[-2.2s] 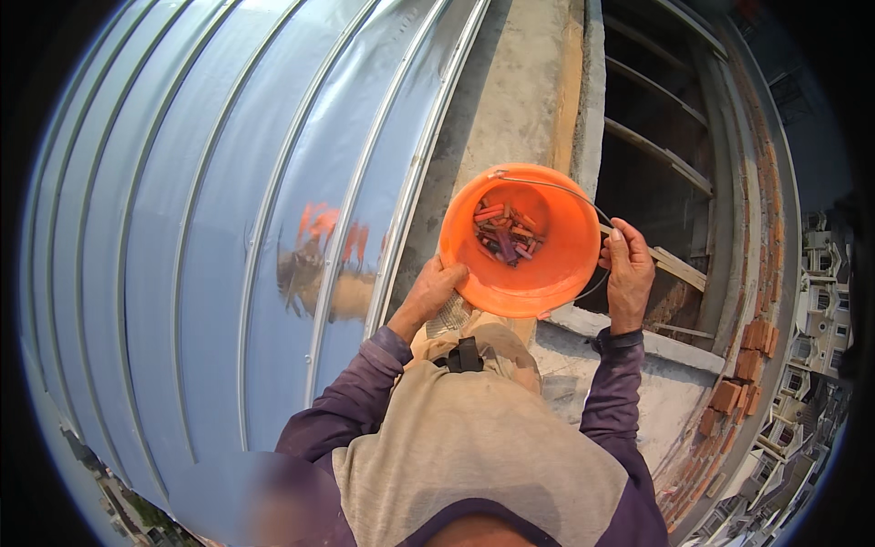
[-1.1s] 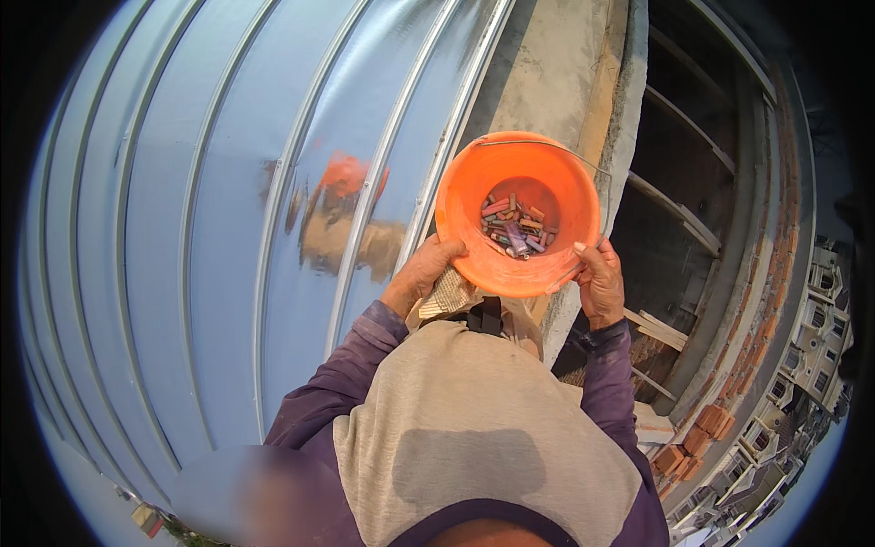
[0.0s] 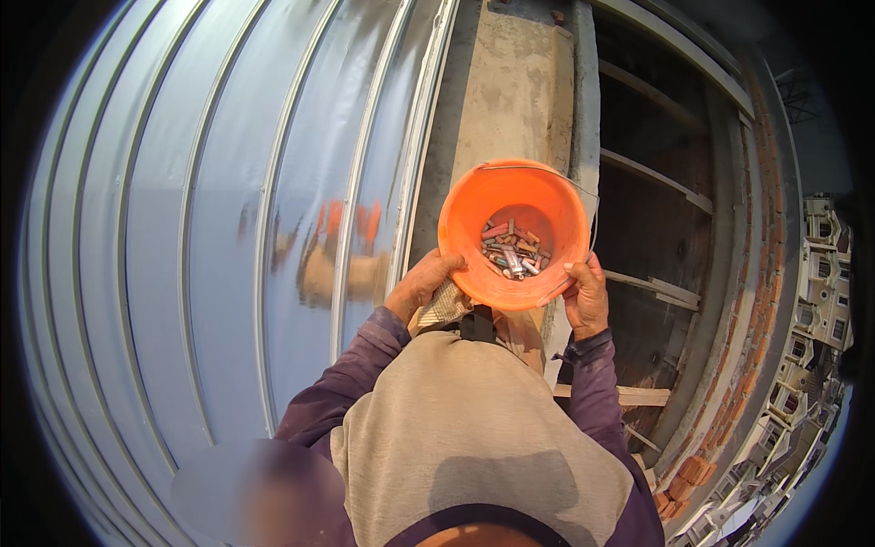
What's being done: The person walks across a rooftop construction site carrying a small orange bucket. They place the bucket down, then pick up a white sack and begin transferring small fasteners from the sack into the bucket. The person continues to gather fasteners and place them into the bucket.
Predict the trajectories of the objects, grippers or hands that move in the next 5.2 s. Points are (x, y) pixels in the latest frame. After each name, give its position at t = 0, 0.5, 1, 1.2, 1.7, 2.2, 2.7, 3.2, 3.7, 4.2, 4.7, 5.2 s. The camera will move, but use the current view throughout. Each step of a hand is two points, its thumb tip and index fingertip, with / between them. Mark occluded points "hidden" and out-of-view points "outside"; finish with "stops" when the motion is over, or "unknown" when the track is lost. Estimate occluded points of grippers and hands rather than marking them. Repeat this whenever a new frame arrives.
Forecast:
orange plastic bucket: (514, 234) (543, 99) (592, 85) (591, 63) outside outside outside outside outside outside outside outside
knit work glove: (440, 306) (385, 154) (447, 23) (458, 15) outside outside outside outside outside outside outside outside
handful of small fasteners: (514, 250) (540, 118) (585, 92) (585, 68) outside outside outside outside outside outside outside outside
left hand: (465, 264)/(473, 255) (386, 117)/(387, 133) (453, 5)/(451, 14) outside/(459, 7) outside outside outside outside outside outside outside outside
right hand: (571, 267)/(574, 253) (577, 115)/(581, 115) (616, 93)/(617, 98) (612, 67)/(613, 70) outside outside outside outside outside outside outside outside

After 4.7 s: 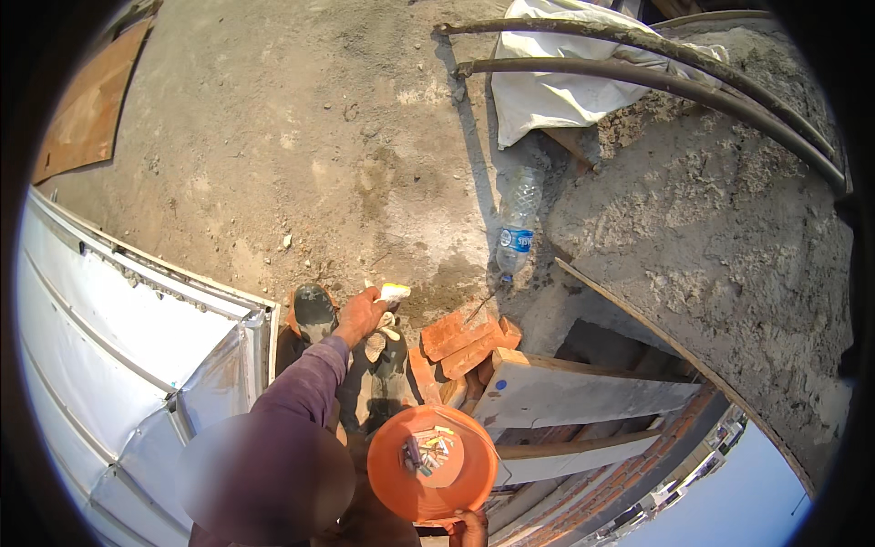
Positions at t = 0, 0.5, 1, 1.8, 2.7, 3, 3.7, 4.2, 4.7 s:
orange plastic bucket: (432, 465) (481, 505) (610, 539) hidden hidden hidden outside outside outside
knit work glove: (381, 336) (270, 412) (254, 445) hidden hidden hidden outside outside outside
knit work glove: (391, 295) (295, 368) (281, 348) hidden hidden hidden hidden hidden hidden
white woven sack: (567, 75) (567, 75) (567, 75) (567, 75) (567, 75) (567, 75) (567, 75) (567, 75) (581, 88)
handful of small fasteners: (428, 450) (471, 464) (554, 463) hidden hidden hidden outside outside hidden
left hand: (384, 305)/(378, 299) (265, 401)/(259, 394) (223, 380)/(233, 362) unknown
right hand: (461, 512)/(449, 511) (514, 520)/(520, 506) (603, 485)/(604, 484) unknown

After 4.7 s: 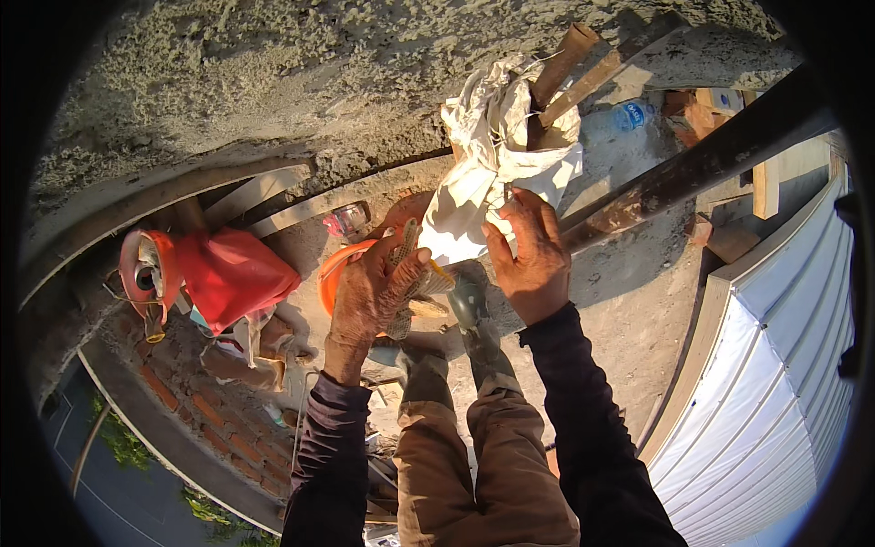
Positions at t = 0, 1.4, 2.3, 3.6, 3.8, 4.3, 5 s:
knit work glove: (406, 273) (420, 247) (442, 291) (443, 302) (443, 302) (450, 296) (428, 285)
white woven sack: (499, 157) (456, 145) stops
thin wire tie: hidden hidden (446, 217) (452, 215) (451, 214) (467, 216) (462, 213)
left hand: (427, 265)/(404, 250) (437, 177)/(428, 165) (442, 239)/(434, 250) (454, 234)/(444, 245) (450, 232)/(442, 243) (456, 231)/(463, 233) (450, 220)/(442, 236)
right hand: (495, 230)/(505, 206) (495, 244)/(499, 222) (465, 231)/(453, 220) (462, 226)/(452, 232) (457, 226)/(449, 228) (470, 228)/(474, 228) (473, 221)/(463, 224)

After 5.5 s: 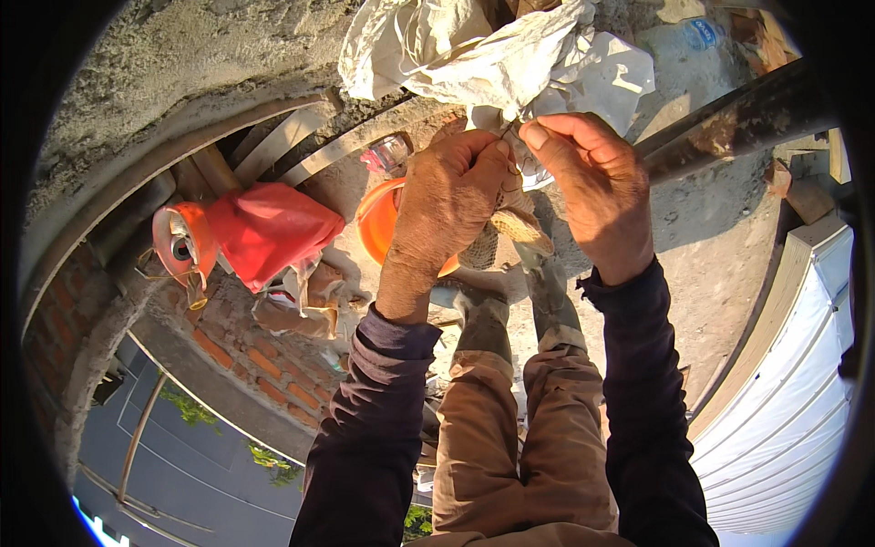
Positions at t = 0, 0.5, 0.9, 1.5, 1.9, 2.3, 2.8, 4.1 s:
knit work glove: (495, 230) (483, 230) (475, 242) (500, 235) (467, 198) (469, 180) (474, 176) (448, 182)
thin wire tie: (513, 129) (497, 141) (496, 142) (520, 135) (500, 134) (514, 130) (522, 143) (497, 133)
left hand: (501, 154)/(504, 165) (482, 160)/(485, 173) (476, 162)/(467, 176) (510, 162)/(506, 177) (470, 129)/(476, 142) (480, 84)/(490, 99) (489, 86)/(505, 96) (465, 98)/(481, 116)
right hand: (531, 144)/(526, 129) (539, 124)/(511, 144) (516, 140)/(495, 150) (532, 138)/(525, 160) (530, 124)/(502, 147) (523, 164)/(524, 150) (548, 148)/(529, 154) (496, 188)/(499, 171)

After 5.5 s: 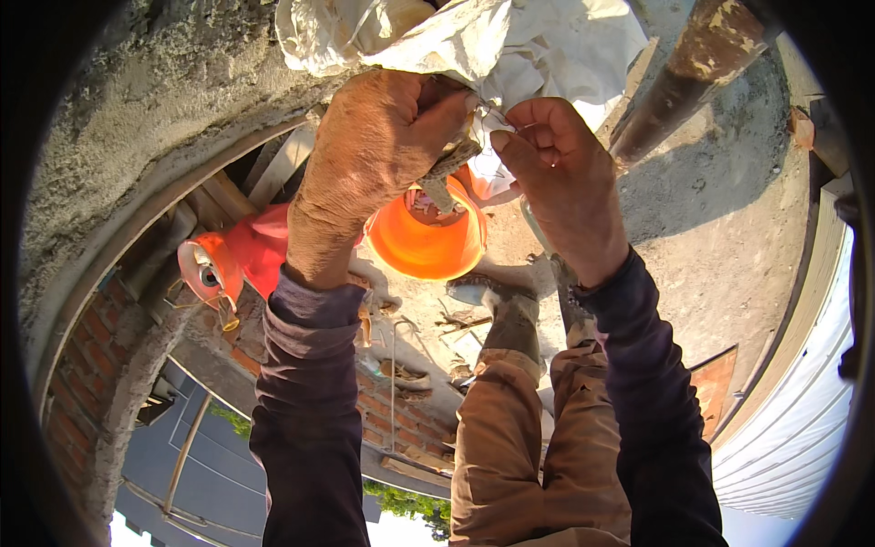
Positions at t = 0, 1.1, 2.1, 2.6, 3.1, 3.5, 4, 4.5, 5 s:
knit work glove: (444, 175) (428, 184) (440, 175) (406, 173) (446, 213) (409, 161) (284, 246) (423, 308) (454, 321)
white woven sack: (458, 48) (453, 54) (450, 44) (470, 46) (466, 48) (478, 54) (547, 59) (531, 27) (591, 13)
thin wire tie: (487, 112) (471, 143) hidden hidden hidden hidden hidden hidden hidden
handful of small fasteners: hidden hidden hidden hidden hidden hidden hidden (310, 271) (430, 202)
left hand: (472, 103)/(453, 108) (468, 132)/(479, 103) (478, 101)/(471, 113) (353, 43)/(418, 97) (409, 119)/(444, 142) (334, 59)/(359, 70) (234, 177)/(218, 134) (533, 195)/(469, 210) (436, 281)/(437, 292)
right hand: (505, 141)/(513, 127) (480, 173)/(493, 158) (489, 197)/(504, 135) (526, 60)/(518, 30) (515, 91)/(532, 7) (520, 109)/(492, 59) (747, 190)/(722, 157) (618, 308)/(595, 280) (518, 241)/(526, 227)

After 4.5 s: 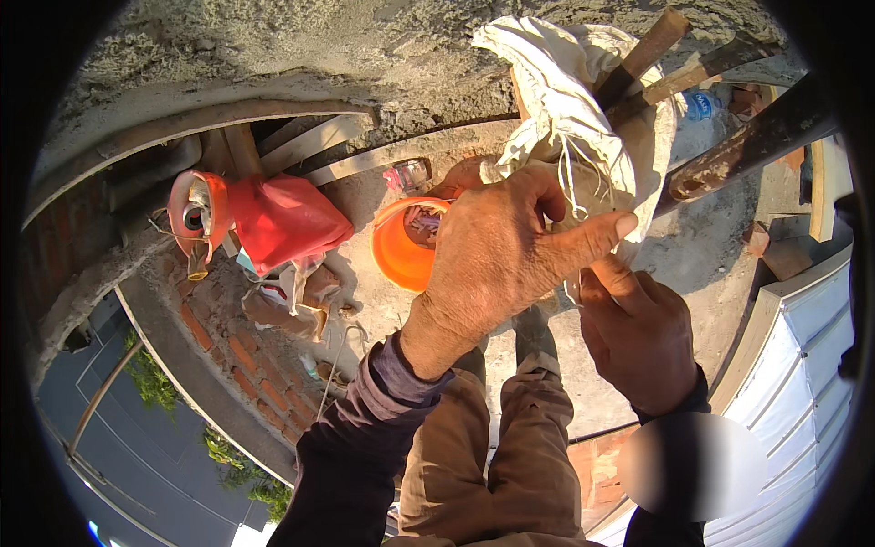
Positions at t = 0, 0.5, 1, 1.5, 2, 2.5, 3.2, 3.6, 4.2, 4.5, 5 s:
orange plastic bucket: (414, 242) (423, 243) (423, 251) (426, 299) (393, 307) (324, 265) (339, 243) (389, 255) (427, 263) (423, 258) (436, 261)
knit work glove: (433, 301) (424, 331) (410, 343) (413, 403) (388, 457) (379, 455) (363, 452) (390, 442) (422, 412) (421, 355) (430, 335)
white woven sack: (581, 123) (620, 127) stops
handful of small fasteners: (424, 226) (430, 224) (429, 252) (410, 269) hidden hidden (331, 186) (363, 238) (409, 307) (449, 302) (537, 306)
left hand: (602, 224)/(545, 226) (419, 291)/(412, 303) (392, 303)/(405, 313) (391, 361)/(389, 332) (340, 410)/(341, 386) (271, 430)/(204, 355) (281, 408)/(227, 332) (324, 396)/(283, 333) (367, 355)/(370, 336) (389, 311)/(388, 298) (427, 303)/(426, 315)
right hand: (606, 306)/(599, 284) (504, 273)/(510, 266) (469, 271)/(468, 266) (518, 308)/(537, 278) (374, 254)/(383, 196) (327, 273)/(321, 129) (292, 279)/(305, 177) (310, 279)/(328, 206) (368, 312)/(364, 289) (422, 303)/(421, 297) (533, 308)/(525, 299)

